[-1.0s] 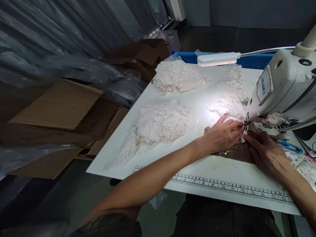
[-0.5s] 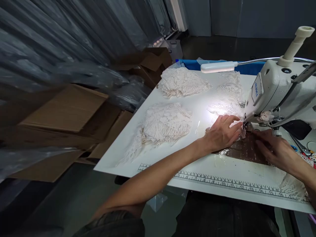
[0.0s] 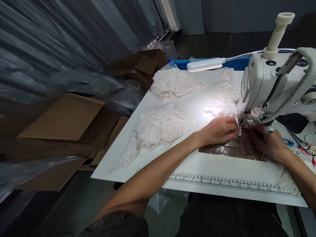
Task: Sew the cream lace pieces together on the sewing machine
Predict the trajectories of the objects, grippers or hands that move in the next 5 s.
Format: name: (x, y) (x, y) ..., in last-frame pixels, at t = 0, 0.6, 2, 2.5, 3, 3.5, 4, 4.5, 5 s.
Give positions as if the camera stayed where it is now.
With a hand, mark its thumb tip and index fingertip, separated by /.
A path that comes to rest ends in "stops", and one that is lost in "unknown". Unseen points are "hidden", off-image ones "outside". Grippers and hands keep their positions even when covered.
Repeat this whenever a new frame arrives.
left hand: (238, 132)/(239, 132) (239, 129)/(236, 132) (235, 136)/(236, 136) (236, 136)/(235, 136) (236, 138)/(235, 136) (235, 137)/(235, 134) (236, 137)/(236, 128) (237, 128)/(237, 118) (230, 114)/(230, 114)
right hand: (251, 132)/(248, 130) (251, 132)/(248, 130) (251, 134)/(243, 129) (248, 138)/(239, 133) (247, 139)/(238, 133) (245, 137)/(239, 130) (250, 132)/(244, 131) (270, 131)/(265, 130) (298, 159)/(290, 148)

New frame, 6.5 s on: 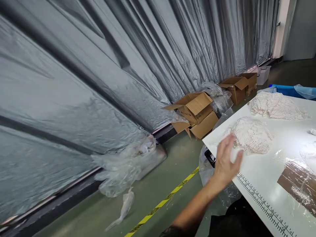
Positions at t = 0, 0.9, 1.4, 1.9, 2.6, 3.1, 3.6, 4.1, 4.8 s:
left hand: (242, 151)/(236, 137) outside outside (315, 182)/(310, 170) (298, 178)/(303, 173) outside (305, 143)/(314, 144) (292, 134)/(300, 135) (310, 170)/(310, 161)

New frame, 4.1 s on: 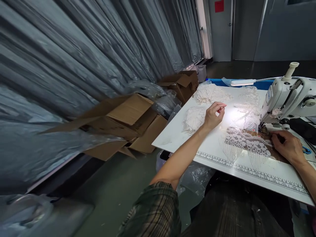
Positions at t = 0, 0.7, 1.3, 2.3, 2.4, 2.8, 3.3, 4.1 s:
fringed cream lace piece: (246, 144) (246, 144) (246, 144) (245, 140) (249, 142) (255, 145) (255, 144) hidden
left hand: (223, 108)/(227, 107) (237, 127)/(236, 122) (220, 112)/(223, 112) (244, 125)/(242, 126) (248, 130)/(248, 130) (251, 135)/(253, 136) (252, 137)/(254, 136) (265, 156)/(273, 153)
right hand: (274, 135)/(269, 133) (271, 134)/(268, 134) (270, 139)/(267, 135) (270, 146)/(267, 140) (296, 148)/(291, 141) outside (266, 151)/(267, 140) outside

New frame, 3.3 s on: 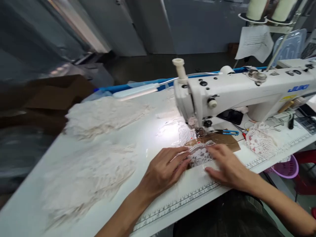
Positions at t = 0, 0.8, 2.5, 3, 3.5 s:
fringed cream lace piece: (200, 157) hidden hidden hidden (192, 166)
fringed cream lace piece: (260, 140) (271, 144) (273, 136) (265, 139) (262, 140)
left hand: (189, 158)/(192, 155) (210, 171)/(215, 164) unknown
right hand: (210, 165)/(207, 151) (294, 132)/(289, 135) (279, 115)/(279, 115) (277, 124)/(277, 126) (265, 129)/(266, 131)

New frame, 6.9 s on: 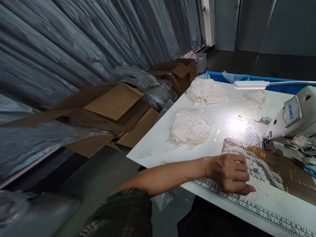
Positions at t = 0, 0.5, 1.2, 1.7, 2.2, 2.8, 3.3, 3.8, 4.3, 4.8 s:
cream lace piece: (248, 134) (248, 134) (248, 134) (248, 134) (248, 134) (253, 135) (254, 124) (258, 130) stops
fringed cream lace piece: (253, 171) (253, 171) (252, 178) (259, 183) (250, 187) (248, 165) (246, 152) (252, 156) stops
left hand: (252, 187)/(230, 181) (243, 144)/(230, 151) (258, 165)/(258, 163) (262, 166)/(259, 166) (259, 172)/(256, 171) (250, 132)/(248, 129) (258, 132)/(259, 129) (260, 170)/(255, 166) (260, 162)/(259, 163) (259, 164)/(257, 165)

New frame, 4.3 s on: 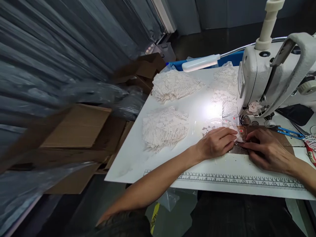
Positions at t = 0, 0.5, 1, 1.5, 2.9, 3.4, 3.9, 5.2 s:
left hand: (235, 139)/(236, 140) (236, 141)/(236, 142) (233, 140)/(233, 141) (234, 143)/(235, 143) (234, 143)/(236, 143) (235, 146)/(236, 145) (237, 146)/(235, 132) (235, 140)/(235, 132)
right hand: (250, 149)/(239, 146) (254, 151)/(247, 154) (251, 140)/(240, 135) (252, 140)/(240, 136) (246, 138)/(237, 135) (249, 141)/(237, 139) stops

